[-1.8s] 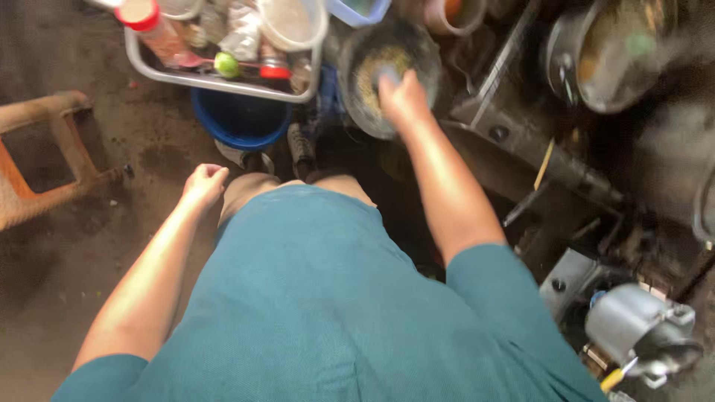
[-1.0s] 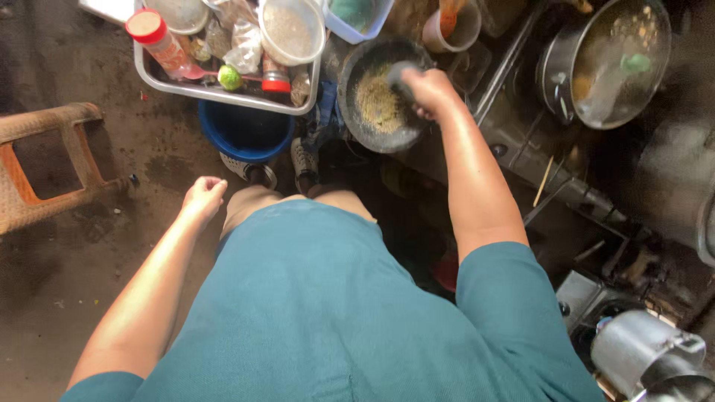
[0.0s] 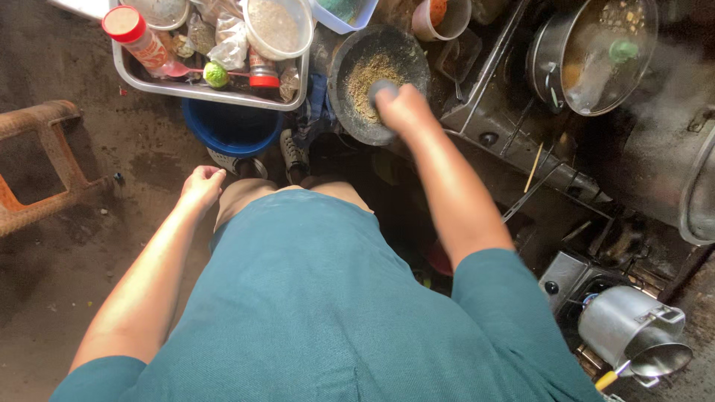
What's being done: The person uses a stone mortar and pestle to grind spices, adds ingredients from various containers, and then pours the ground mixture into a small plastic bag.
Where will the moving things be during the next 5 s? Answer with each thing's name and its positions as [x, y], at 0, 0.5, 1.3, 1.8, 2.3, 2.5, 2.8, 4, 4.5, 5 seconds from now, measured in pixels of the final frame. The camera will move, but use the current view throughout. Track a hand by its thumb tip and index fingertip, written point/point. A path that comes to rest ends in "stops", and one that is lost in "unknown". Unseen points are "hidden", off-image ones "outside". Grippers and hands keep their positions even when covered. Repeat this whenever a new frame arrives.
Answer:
dark stone pestle: [385, 94] [395, 77] [375, 110] [381, 85] [403, 75] [393, 96] [407, 92] [403, 53] [395, 49] [374, 81]
right hand: [383, 92]/[397, 96] [389, 81]/[413, 78] [369, 112]/[392, 103] [373, 98]/[397, 90] [400, 75]/[417, 74] [388, 98]/[411, 96] [405, 95]/[425, 93] [403, 57]/[420, 64] [387, 48]/[412, 48] [363, 81]/[396, 65]

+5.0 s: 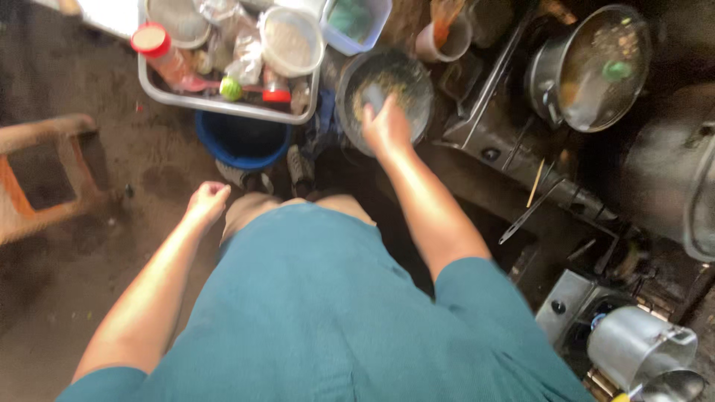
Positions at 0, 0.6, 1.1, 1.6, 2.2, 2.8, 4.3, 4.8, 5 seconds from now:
dark stone pestle: [375, 102] [423, 83] [392, 86] [380, 101] [385, 96] [390, 112] [390, 126] stops
left hand: [230, 187]/[225, 189] [226, 192]/[220, 194] [228, 193]/[221, 195] [227, 194]/[220, 196] [222, 195]/[215, 197] [230, 184]/[222, 184] [150, 58]/[134, 48] [185, 32]/[162, 12] [238, 70]/[227, 56]
right hand: [365, 102]/[396, 87] [414, 84]/[425, 94] [389, 89]/[412, 86] [372, 108]/[393, 107] [379, 97]/[405, 84] [383, 111]/[404, 109] [398, 150]/[420, 129] [386, 180]/[402, 163] [383, 181]/[397, 164]

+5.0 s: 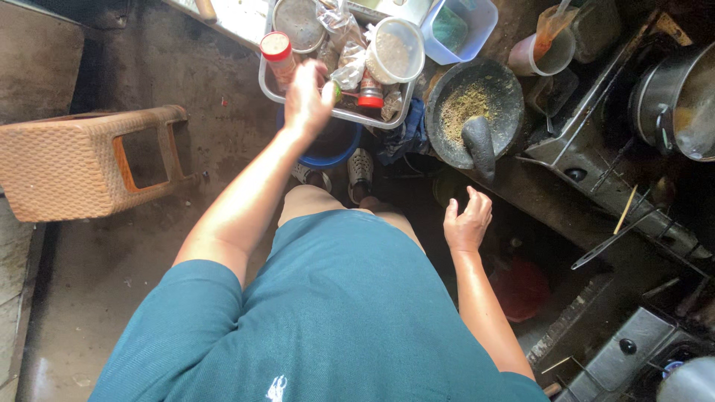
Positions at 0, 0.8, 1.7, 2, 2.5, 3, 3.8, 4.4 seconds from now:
small clear jar of dark spice: [371, 88] [371, 88] [424, 173] [431, 166] [434, 168] [449, 164] [502, 129] [503, 131]
red screw lid: [370, 102] hidden [410, 165] [418, 157] [416, 161] [430, 150] [359, 177] [359, 177]
left hand: [331, 85]/[324, 71] [376, 103]/[348, 83] [413, 189]/[422, 148] [438, 173]/[412, 151] [436, 178]/[410, 154] [455, 157]/[415, 155] [377, 172]/[351, 184] [379, 171]/[350, 181]
right hand: [451, 202]/[469, 187] [451, 199]/[464, 186] [396, 182]/[413, 156] [414, 166]/[431, 157] [419, 173]/[436, 156] [440, 163]/[454, 153] [493, 140]/[510, 123] [490, 144]/[509, 127]

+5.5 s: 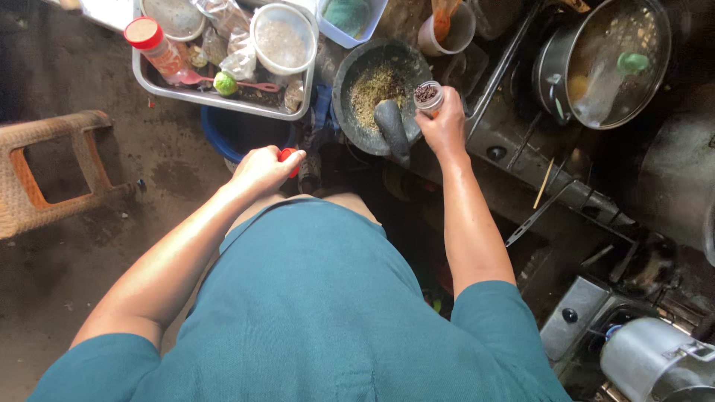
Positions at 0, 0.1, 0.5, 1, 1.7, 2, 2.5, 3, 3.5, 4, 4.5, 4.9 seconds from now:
small clear jar of dark spice: [430, 98] [430, 99] [413, 113] [332, 150] [336, 185] [333, 186] [310, 175] [303, 187] [313, 187] [278, 173] [228, 92] [244, 76]
red screw lid: [289, 161] [289, 162] [305, 132] [320, 146] [299, 195] [306, 193] [280, 180] [254, 193] [273, 196] [250, 177] [213, 100] [235, 79]
round clear tub of pale seeds: [283, 39] [283, 39] [283, 39] [283, 39] [283, 39] [283, 39] [283, 39] [283, 39] [283, 39] [283, 39] [288, 30] [286, 12]
left hand: [302, 153]/[279, 168] [302, 153]/[280, 167] [320, 142]/[311, 128] [346, 149]/[324, 132] [339, 212]/[324, 134] [334, 203]/[324, 169] [322, 189]/[297, 159] [300, 229]/[296, 150] [296, 218]/[316, 171] [290, 195]/[278, 159] [251, 107]/[214, 72] [268, 89]/[237, 69]
right hand: [418, 112]/[435, 96] [417, 112]/[435, 94] [384, 126]/[396, 103] [332, 143]/[338, 126] [342, 209]/[323, 176] [343, 205]/[326, 185] [327, 197]/[310, 179] [329, 206]/[298, 185] [341, 206]/[309, 199] [311, 203]/[299, 194] [308, 73]/[315, 47] [316, 34]/[321, 35]

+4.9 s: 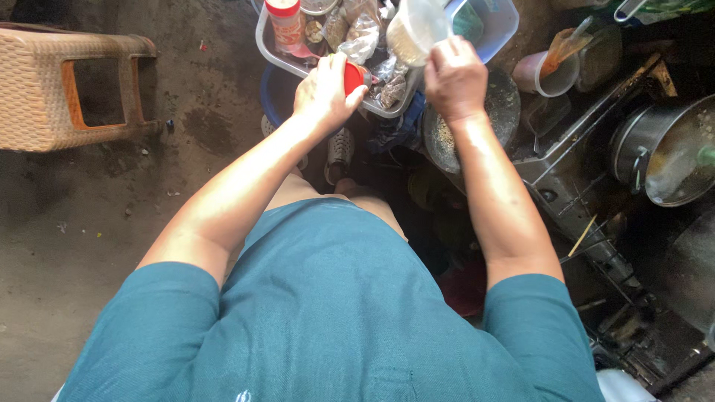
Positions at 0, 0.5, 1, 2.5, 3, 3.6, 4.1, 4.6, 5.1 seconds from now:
round clear tub of pale seeds: [418, 29] [483, 45] [485, 116] [472, 151] stops
left hand: [364, 91]/[342, 62] [370, 91]/[357, 52] [403, 39]/[402, 36] unknown
right hand: [430, 56]/[435, 58] [493, 82]/[497, 84] [483, 157]/[490, 156] [459, 190]/[465, 187] stops

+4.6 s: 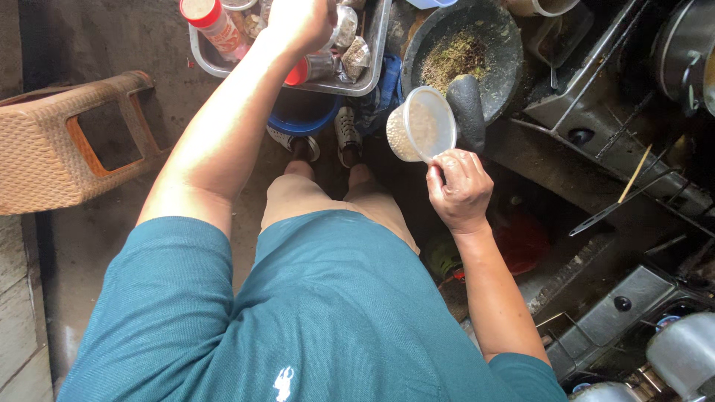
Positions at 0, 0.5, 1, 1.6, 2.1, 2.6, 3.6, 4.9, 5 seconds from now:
round clear tub of pale seeds: [422, 125] [424, 125] [422, 124] [414, 122] [400, 116] [398, 111] [343, 25] [330, 48] [330, 48]
small plastic bag of brown spice: hidden hidden hidden [277, 13] [277, 13] [273, 17] [220, 50] [359, 115] [357, 115]
left hand: [328, 17]/[330, 19] [330, 41]/[334, 38] [338, 25]/[345, 3] [371, 50]/[371, 45] [273, 32]/[260, 30] [254, 25]/[253, 25] [199, 70]/[199, 67] [357, 107]/[367, 97] [358, 110]/[368, 99]
right hand: [434, 162]/[436, 160] [435, 163]/[437, 160] [433, 161]/[435, 158] [432, 158]/[434, 156] [421, 151]/[422, 148] [419, 148]/[420, 145] [353, 80]/[357, 66] [378, 103]/[380, 104] [376, 104]/[379, 105]

